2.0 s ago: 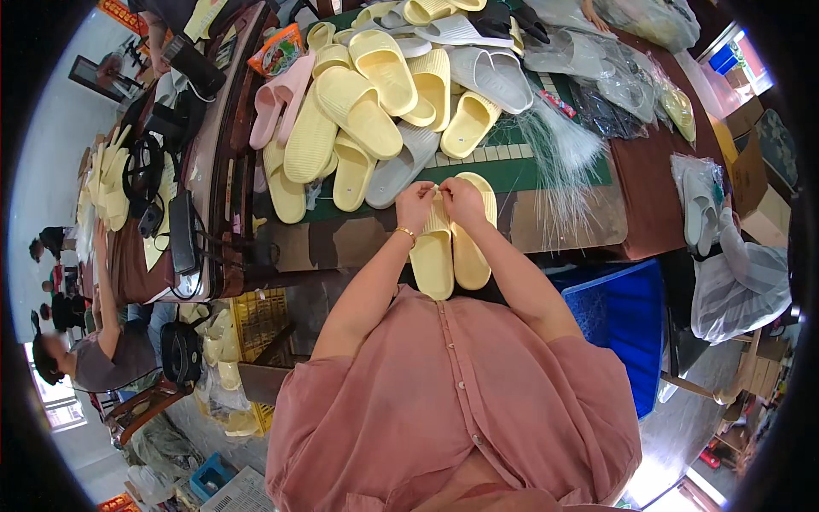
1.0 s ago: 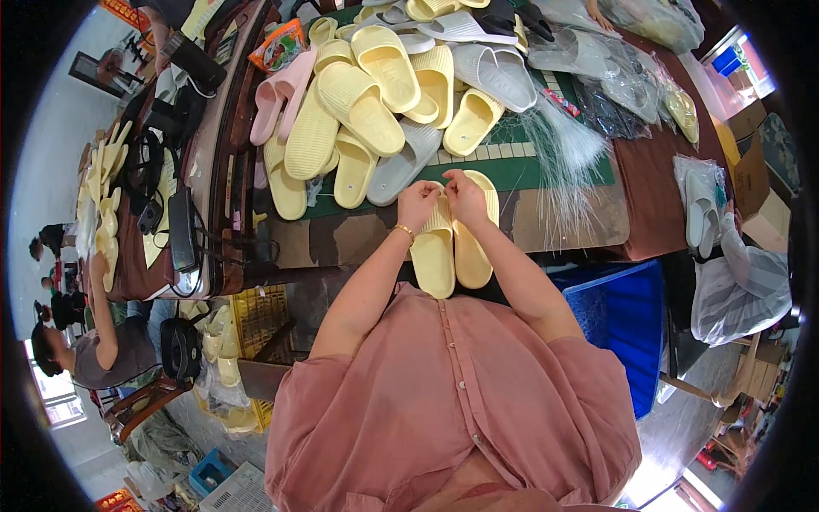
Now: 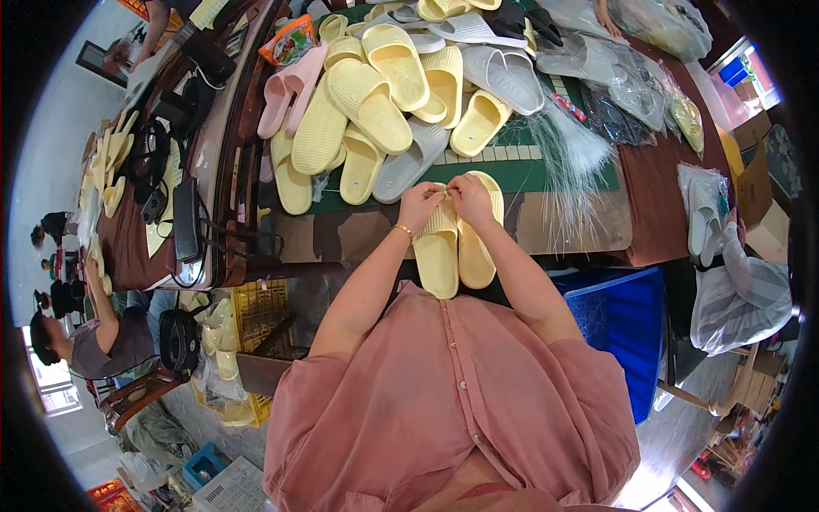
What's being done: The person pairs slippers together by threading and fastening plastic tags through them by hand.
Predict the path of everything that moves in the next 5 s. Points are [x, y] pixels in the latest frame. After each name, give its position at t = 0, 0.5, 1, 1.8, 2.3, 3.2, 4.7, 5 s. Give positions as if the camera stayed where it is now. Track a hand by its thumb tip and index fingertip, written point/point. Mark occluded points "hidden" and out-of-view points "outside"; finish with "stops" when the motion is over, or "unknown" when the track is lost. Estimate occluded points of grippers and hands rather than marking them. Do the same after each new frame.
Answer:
yellow slipper: [436, 248] [439, 248] [433, 246] [428, 226] [311, 47] [313, 68] [412, 207] [422, 210]
yellow slipper: [477, 234] [480, 235] [473, 238] [472, 239] [359, 59] [380, 63] [461, 228] [463, 238]
left hand: [440, 194]/[441, 193] [445, 196]/[444, 192] [441, 194]/[438, 189] [458, 230]/[443, 241] [338, 68]/[316, 63] [403, 214]/[400, 204] [460, 239]/[446, 220] [434, 237]/[425, 223]
right hand: [451, 190]/[451, 190] [453, 193]/[455, 192] [453, 184]/[451, 182] [503, 203]/[501, 197] [525, 208]/[524, 203] [530, 196]/[532, 188] [513, 209]/[512, 204] [503, 217]/[504, 209]

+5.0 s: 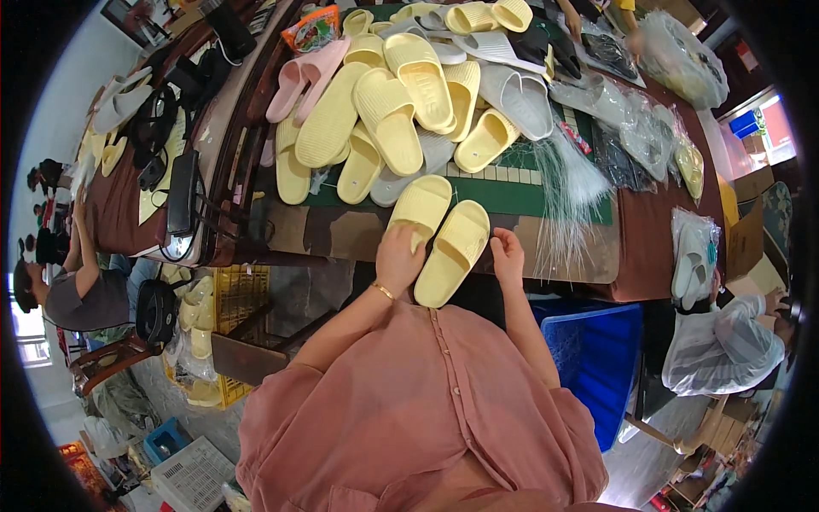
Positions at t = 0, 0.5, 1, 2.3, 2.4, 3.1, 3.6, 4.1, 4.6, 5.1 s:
yellow slipper: [417, 220] [429, 243] [430, 250] stops
yellow slipper: [453, 253] [465, 264] stops
left hand: [425, 249]/[418, 234] [420, 260]/[411, 245] [446, 218]/[443, 206] [446, 206]/[443, 205] [446, 208]/[444, 206] [447, 209]/[445, 208] [448, 209]/[446, 207] [448, 210]/[446, 208] [442, 207]/[440, 204] [443, 213]/[441, 211]
right hand: [495, 238]/[497, 230] [476, 214]/[482, 207] [472, 210]/[478, 211] [455, 209]/[458, 206] [456, 209]/[458, 207] [455, 212]/[457, 209] [456, 210]/[458, 208] [456, 210]/[458, 208] [452, 209]/[456, 209] [448, 212]/[451, 211]

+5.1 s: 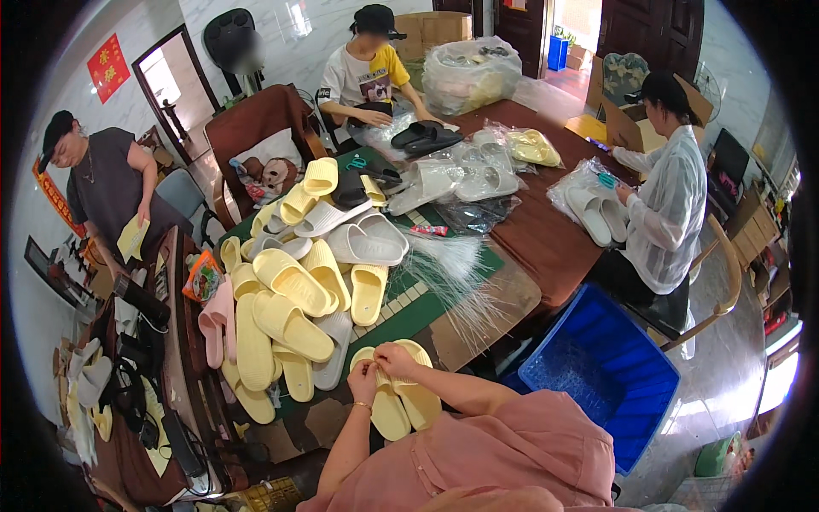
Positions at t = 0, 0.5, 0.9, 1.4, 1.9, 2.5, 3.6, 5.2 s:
yellow slipper: [381, 399] [343, 427] [343, 427] [343, 427] [343, 427] [343, 427] [343, 427] [392, 396]
left hand: [374, 363]/[373, 363] [359, 338]/[351, 326] outside outside outside outside outside [379, 349]/[374, 343]
right hand: [377, 360]/[379, 358] [385, 350]/[385, 350] [384, 347]/[385, 348] [385, 345]/[386, 345] [387, 342]/[389, 342] [390, 340]/[392, 341] [390, 340]/[391, 340] [386, 345]/[386, 346]

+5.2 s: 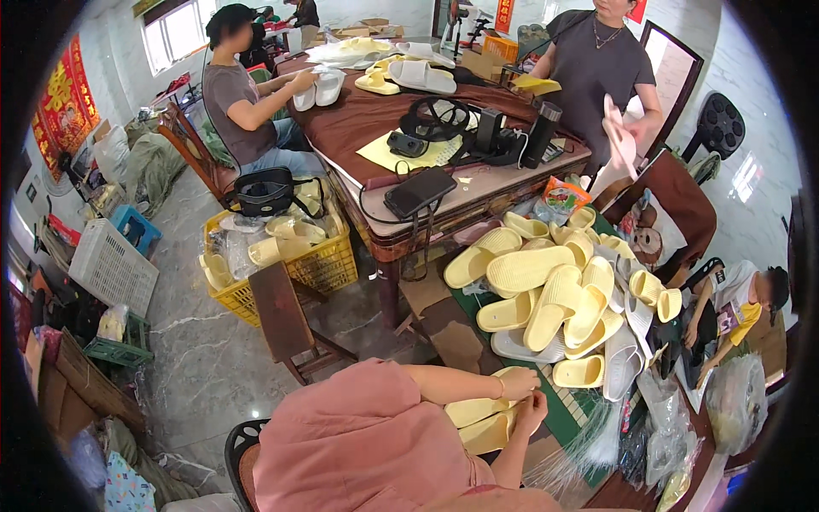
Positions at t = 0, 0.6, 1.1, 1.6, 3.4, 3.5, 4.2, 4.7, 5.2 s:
yellow slipper: [484, 404] [486, 401] [484, 404] [513, 380] stops
left hand: [533, 391]/[538, 386] [527, 386]/[525, 384] [527, 385]/[524, 384] [538, 365]/[536, 363] [541, 473]/[540, 370] [535, 472]/[537, 365] [486, 439]/[523, 329] [438, 482]/[480, 388] [389, 462]/[392, 380]

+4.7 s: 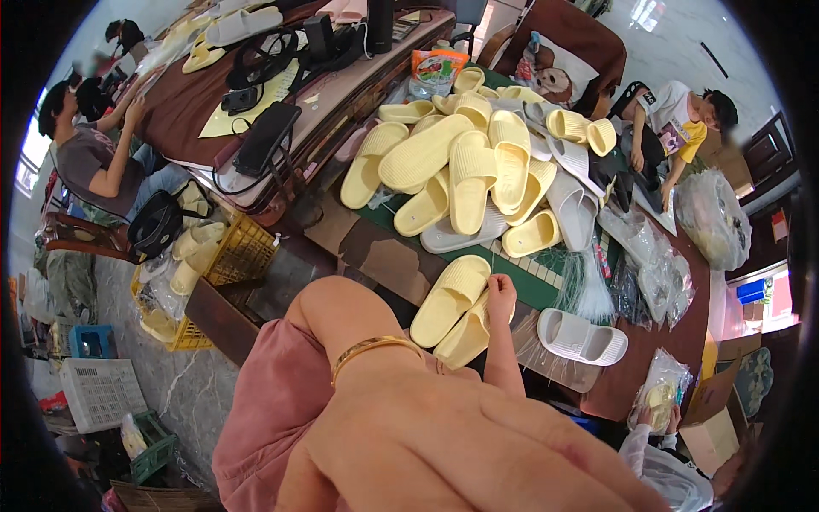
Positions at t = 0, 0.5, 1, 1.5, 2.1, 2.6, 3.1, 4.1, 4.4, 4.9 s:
yellow slipper: [467, 333] [466, 332] [468, 335] [465, 332] hidden hidden [487, 303] [474, 327] stops
left hand: outside/[204, 494] outside/[122, 500] unknown

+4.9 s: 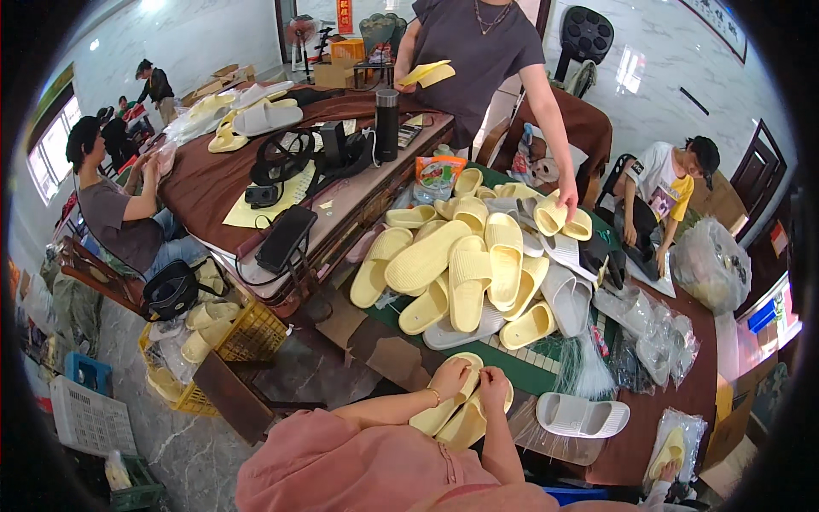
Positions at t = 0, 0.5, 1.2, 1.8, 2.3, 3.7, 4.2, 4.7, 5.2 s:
yellow slipper: [445, 397] [445, 397] [445, 396] [445, 397] [447, 393] [406, 219] stops
yellow slipper: [472, 417] [471, 416] [471, 415] [470, 417] [467, 414] [456, 188] stops
light gray ribbed slipper: [571, 415] [571, 415] [571, 415] [571, 415] [571, 415] [571, 415] [574, 413] [523, 388] [439, 374]
light gray ribbed slipper: [604, 419] [604, 419] [604, 419] [604, 419] [604, 419] [604, 419] [617, 407] [577, 390] [558, 407]
left hand: [468, 369]/[468, 364] [467, 368]/[466, 365] [466, 368]/[465, 365] [463, 365]/[462, 363] [458, 403]/[450, 399] [421, 393]/[422, 388] [455, 420]/[459, 411] [483, 395]/[486, 380] [441, 335]/[443, 318]
right hand: [484, 373]/[485, 370] [483, 372]/[484, 371] [484, 372]/[485, 370] [487, 373]/[488, 373] [496, 370]/[498, 367] [585, 419]/[593, 421] [606, 427]/[614, 430] [547, 390]/[549, 384] [562, 410]/[570, 401]

